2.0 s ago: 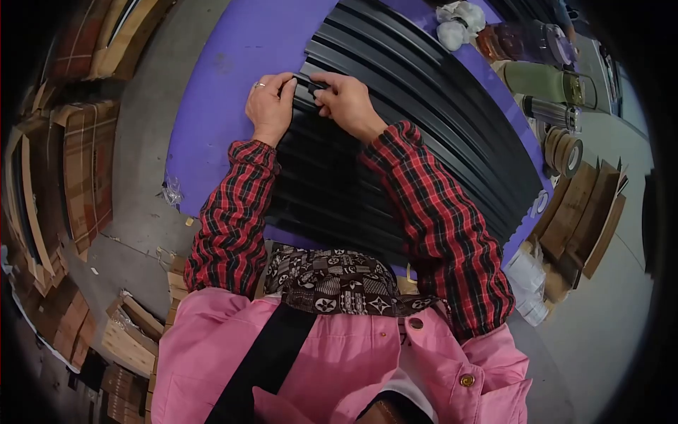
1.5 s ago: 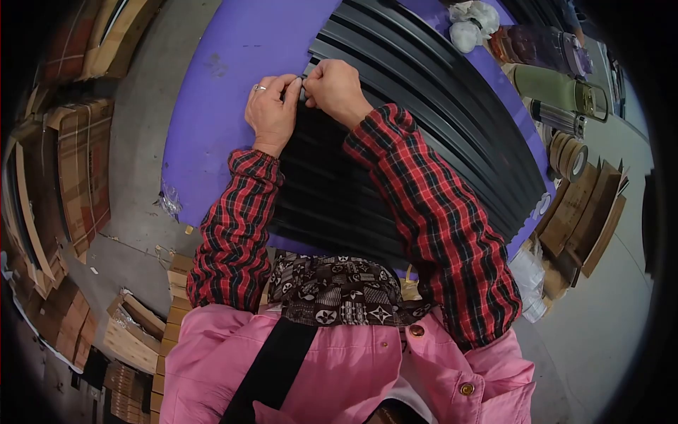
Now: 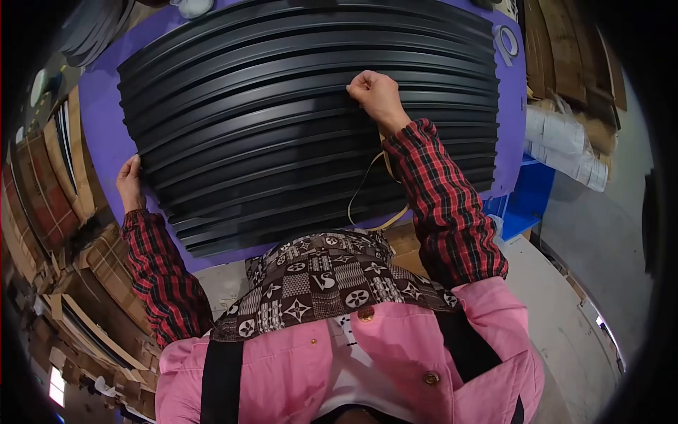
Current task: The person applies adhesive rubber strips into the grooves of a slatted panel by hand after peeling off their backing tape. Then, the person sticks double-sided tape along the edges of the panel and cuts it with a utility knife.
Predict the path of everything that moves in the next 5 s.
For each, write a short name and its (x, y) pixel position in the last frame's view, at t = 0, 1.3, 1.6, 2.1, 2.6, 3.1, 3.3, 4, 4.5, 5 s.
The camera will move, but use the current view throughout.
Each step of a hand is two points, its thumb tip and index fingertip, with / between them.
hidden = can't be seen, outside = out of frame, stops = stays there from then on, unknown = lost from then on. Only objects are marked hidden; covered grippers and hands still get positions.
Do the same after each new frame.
black adhesive rubber strip: (344, 89) (366, 76) (471, 119) (495, 136) (472, 97) (480, 89) (480, 91) (495, 91) (538, 123) (493, 233)
yellow backing tape: (381, 223) (394, 133) (474, 138) (504, 162) (458, 155) (443, 155) (443, 156) (476, 167) (515, 169) (512, 200)
left hand: (136, 157)/(138, 154) (330, 87)/(328, 85) (398, 111)/(391, 106) (536, 165)/(529, 160) (360, 83)/(357, 79) (310, 87)/(306, 82) (309, 87)/(305, 83) (494, 93)/(493, 91) (530, 143)/(524, 144) (531, 259)/(530, 251)
right hand: (349, 88)/(353, 89) (408, 78)/(407, 75) (591, 165)/(591, 159) (582, 153)/(585, 143) (507, 107)/(504, 102) (496, 95)/(496, 95) (495, 95)/(495, 95) (496, 95)/(496, 92) (554, 114)/(552, 108) (468, 228)/(473, 213)

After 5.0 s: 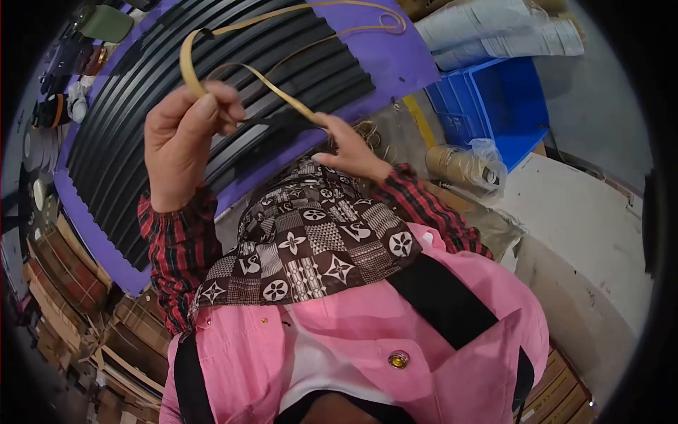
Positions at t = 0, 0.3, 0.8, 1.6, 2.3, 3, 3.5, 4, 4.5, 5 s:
black adhesive rubber strip: (278, 120) (265, 242) (339, 270) (196, 224) (291, 167) (346, 75) hidden (74, 179) (90, 192) (91, 190)
yellow backing tape: (238, 66) (343, 200) (195, 201) (207, 221) (291, 169) (226, 148) (221, 119) hidden hidden hidden
left hand: (198, 100)/(225, 89) (84, 266)/(87, 253) (80, 287)/(80, 275) (210, 251)/(196, 242) (275, 199)/(268, 190) (181, 184)/(178, 176) (177, 184)/(179, 180) (84, 199)/(83, 199) (90, 197)/(90, 195) (89, 194)/(91, 194)
right hand: (320, 143)/(320, 122) (385, 227)/(383, 218) (532, 255)/(534, 246) (219, 232)/(200, 214) (336, 146)/(311, 143) (470, 44)/(466, 41) unknown

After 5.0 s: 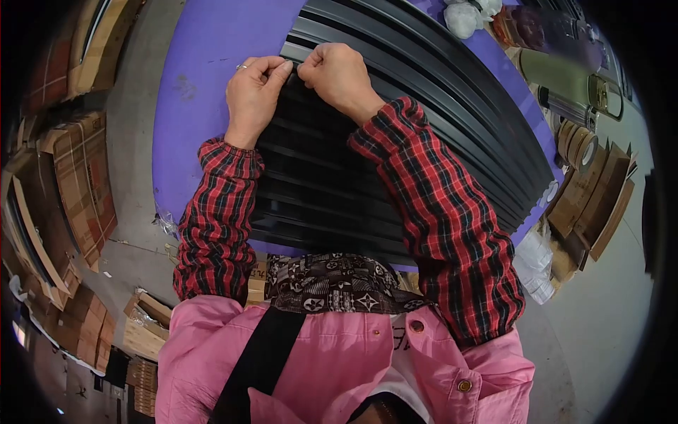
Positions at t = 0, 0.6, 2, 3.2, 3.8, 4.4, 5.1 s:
black adhesive rubber strip: (296, 66) (427, 143) (506, 202) (526, 212) (522, 200) (528, 208) (534, 267)
yellow backing tape: hidden (465, 252) (484, 258) (521, 245) (491, 267) (496, 269) (515, 291)
left hand: (288, 65)/(282, 63) (271, 62)/(268, 61) (244, 50)/(244, 51) (514, 229)/(512, 222) (481, 157)/(479, 153) (528, 210)/(530, 207) (531, 271)/(526, 269)
right hand: (304, 71)/(312, 73) (482, 193)/(480, 183) (546, 238)/(542, 236) (535, 228)/(535, 222) (525, 207)/(524, 206) (527, 208)/(526, 207) (559, 266)/(557, 263)

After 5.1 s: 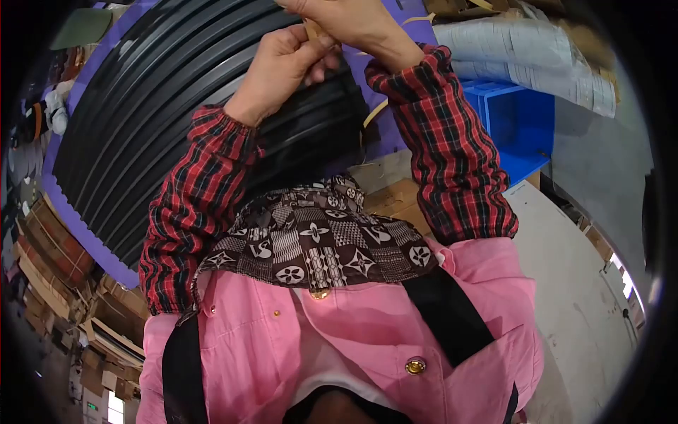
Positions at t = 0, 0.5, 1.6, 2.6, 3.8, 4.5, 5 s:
black adhesive rubber strip: (315, 32) (329, 261) (284, 275) (334, 239) (284, 234) (366, 242) (301, 285)
yellow backing tape: (371, 113) (328, 302) (334, 215) (276, 264) (207, 284) (248, 285) (267, 303)
left hand: (334, 42)/(340, 52) (255, 408)/(262, 411) (159, 340)/(157, 339) (251, 281)/(249, 274) (203, 289)/(200, 287) (231, 287)/(227, 288) (279, 297)/(273, 290)
right hand: outside (372, 195)/(366, 193) (347, 209)/(343, 202) (330, 231)/(327, 224) (539, 226)/(538, 222) (518, 186)/(514, 182) (345, 258)/(339, 242)

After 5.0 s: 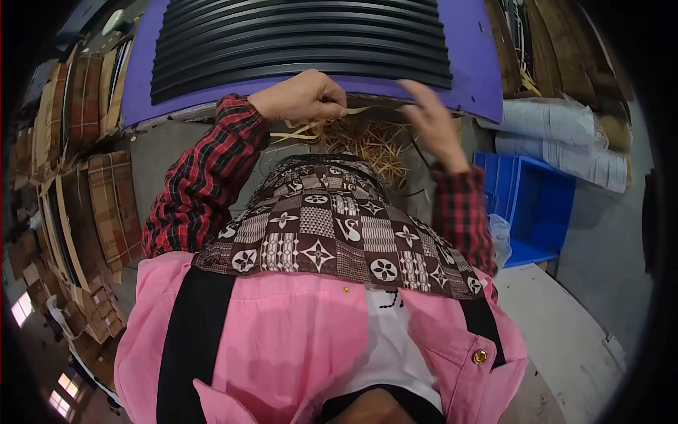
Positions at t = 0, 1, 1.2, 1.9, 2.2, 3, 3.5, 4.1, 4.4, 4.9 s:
black adhesive rubber strip: (376, 108) (365, 139) (346, 131) (450, 71) (493, 76) outside (174, 16) (179, 15) (196, 4) outside
yellow backing tape: (307, 127) (319, 124) (313, 118) (315, 78) (333, 80) outside outside outside outside (314, 3)
left hand: (337, 114)/(330, 111) (301, 103)/(302, 113) (300, 89)/(305, 98) (245, 106)/(246, 104) (200, 130)/(201, 130) (174, 19)/(172, 22) (169, 18)/(171, 18) (174, 17)/(175, 20) (174, 17)/(176, 21) (168, 23)/(170, 25)
right hand: (427, 117)/(426, 100) (388, 147)/(379, 143) (362, 147)/(353, 135) (535, 84)/(533, 77) (606, 110)/(606, 110) outside (178, 15)/(182, 15) (182, 13)/(186, 13) outside outside

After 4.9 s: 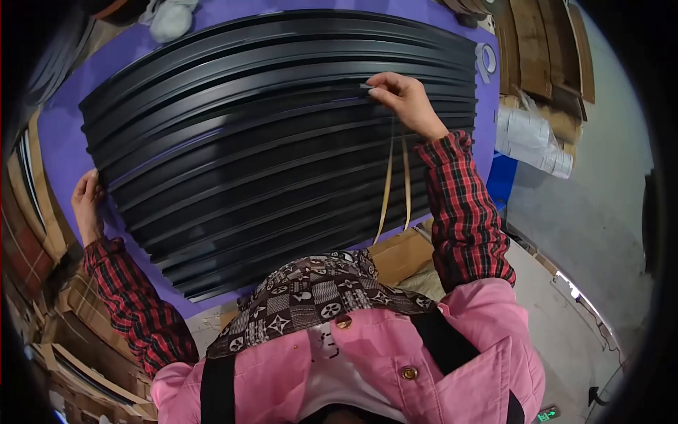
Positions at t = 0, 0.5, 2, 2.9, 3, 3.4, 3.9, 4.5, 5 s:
black adhesive rubber strip: (297, 93) (331, 84) (376, 81) (465, 102) (462, 96) (454, 80) stops
yellow backing tape: (390, 191) (395, 193) (363, 105) (485, 205) (485, 201) (472, 191) stops
left hand: (93, 173)/(96, 171) (87, 179)/(91, 177) (354, 138)/(356, 133) (506, 149)/(507, 143) (483, 136)/(479, 130) (359, 73)/(355, 69) (355, 73)/(352, 71) stops
right hand: (373, 89)/(370, 84) (375, 79)/(381, 79) (385, 84)/(389, 77) (495, 118)/(493, 108) (494, 109)/(489, 104) (471, 84)/(470, 83) stops

